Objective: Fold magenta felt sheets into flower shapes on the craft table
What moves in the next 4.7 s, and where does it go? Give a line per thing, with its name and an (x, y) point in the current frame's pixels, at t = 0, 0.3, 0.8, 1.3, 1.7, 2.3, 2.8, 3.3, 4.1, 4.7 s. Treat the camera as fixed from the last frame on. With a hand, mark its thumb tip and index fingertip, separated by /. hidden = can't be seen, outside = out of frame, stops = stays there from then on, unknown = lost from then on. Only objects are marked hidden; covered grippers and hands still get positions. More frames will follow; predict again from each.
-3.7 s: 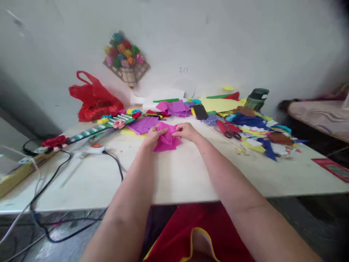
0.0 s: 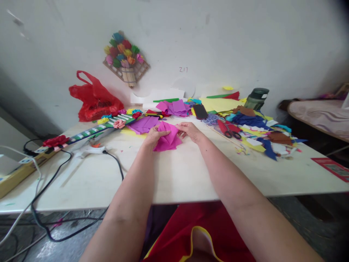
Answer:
magenta felt sheet: (168, 131) (169, 131) (169, 131) (168, 131) (165, 128) (161, 125) (162, 125) (161, 125) (164, 124) (165, 124)
left hand: (172, 132)/(168, 128) (173, 132)/(170, 129) (172, 130)/(170, 128) (172, 131)/(169, 129) (168, 126)/(164, 126) (163, 124)/(160, 124) (165, 125)/(161, 125) (164, 124)/(161, 124) (166, 125)/(164, 123) (165, 122)/(164, 122)
right hand: (174, 127)/(177, 131) (170, 129)/(179, 133) (170, 129)/(174, 131) (172, 124)/(176, 132) (165, 131)/(174, 134) (168, 137)/(166, 133) (166, 132)/(168, 134) (172, 137)/(165, 130) (168, 130)/(169, 130) (170, 130)/(172, 129)

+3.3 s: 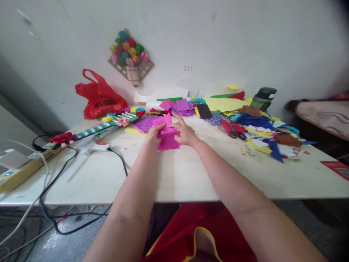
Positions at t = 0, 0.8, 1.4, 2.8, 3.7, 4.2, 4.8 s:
left hand: (167, 123)/(164, 122) (169, 124)/(167, 122) (169, 121)/(167, 121) (170, 130)/(169, 127) (171, 133)/(167, 131) stops
right hand: (175, 136)/(169, 129) (172, 128)/(173, 129) (173, 129)/(175, 128) (170, 134)/(165, 134) (168, 137)/(166, 137) (167, 136)/(167, 137) (168, 135)/(170, 137)

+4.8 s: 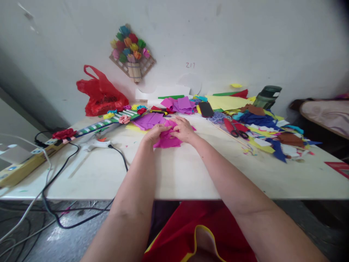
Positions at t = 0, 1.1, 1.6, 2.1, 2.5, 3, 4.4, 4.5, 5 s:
magenta felt sheet: (169, 127) (171, 126) (172, 125) (172, 125) (172, 125) (174, 125) (180, 116) stops
left hand: (172, 128)/(170, 130) (173, 127)/(172, 130) (172, 125)/(172, 130) (173, 125)/(172, 130) (172, 124)/(171, 127) (174, 125)/(174, 128) (176, 125)/(170, 123) (175, 124)/(170, 123) (175, 124)/(169, 125)
right hand: (169, 133)/(171, 135) (184, 118)/(183, 119) (182, 128)/(185, 127) (177, 129)/(181, 130) (181, 120)/(185, 122) (172, 129)/(175, 130) (180, 118)/(181, 119) stops

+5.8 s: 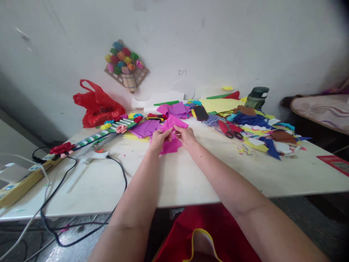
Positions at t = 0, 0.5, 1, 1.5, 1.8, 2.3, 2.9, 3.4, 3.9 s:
magenta felt sheet: (173, 124) (172, 128) (169, 131) (170, 133) (170, 133) (173, 137) (172, 136) stops
left hand: (173, 129)/(171, 134) (167, 125)/(165, 132) (168, 126)/(163, 134) (170, 129)/(161, 136) (170, 129)/(162, 137) (176, 135)/(169, 140) (170, 131)/(164, 137) (175, 136)/(170, 137) (172, 135)/(170, 134)
right hand: (174, 125)/(176, 127) (171, 129)/(174, 130) (174, 122)/(172, 131) (171, 132)/(174, 135) (171, 134)/(174, 135) (173, 139)/(177, 137) (172, 137)/(179, 135) (173, 139)/(177, 136) (173, 136)/(175, 134)

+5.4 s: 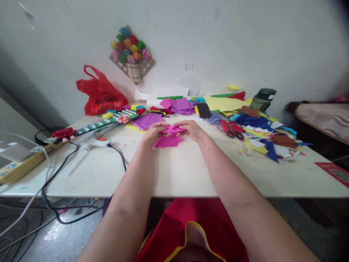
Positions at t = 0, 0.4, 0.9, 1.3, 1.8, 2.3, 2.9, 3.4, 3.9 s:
left hand: (168, 129)/(169, 125) (165, 125)/(168, 126) (170, 129)/(169, 126) (172, 130)/(171, 127) (172, 130)/(171, 127) (172, 130)/(172, 126) (172, 128)/(171, 127) (169, 130)/(170, 128) (168, 122)/(169, 127)
right hand: (178, 129)/(174, 126) (178, 124)/(174, 127) (174, 130)/(173, 130) (178, 124)/(178, 128) (178, 128)/(184, 130) (177, 127)/(183, 130) (175, 132)/(181, 132) stops

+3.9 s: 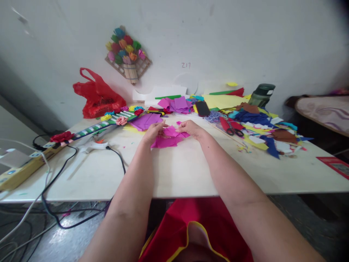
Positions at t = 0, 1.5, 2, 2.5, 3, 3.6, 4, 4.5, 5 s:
magenta felt sheet: (172, 132) (172, 122) (174, 123) (174, 125) (176, 122) (175, 123) (174, 125) (172, 127) (172, 128)
left hand: (166, 122)/(168, 127) (169, 121)/(165, 124) (173, 123)/(169, 127) (176, 124)/(170, 129) (172, 122)/(170, 126) (174, 128)/(169, 129) stops
right hand: (176, 132)/(180, 132) (173, 120)/(174, 126) (171, 129)/(172, 129) (170, 134)/(172, 136) (171, 127)/(175, 128) (174, 126)/(176, 127) (172, 125)/(176, 125) (174, 128)/(178, 127) (173, 130)/(176, 129)

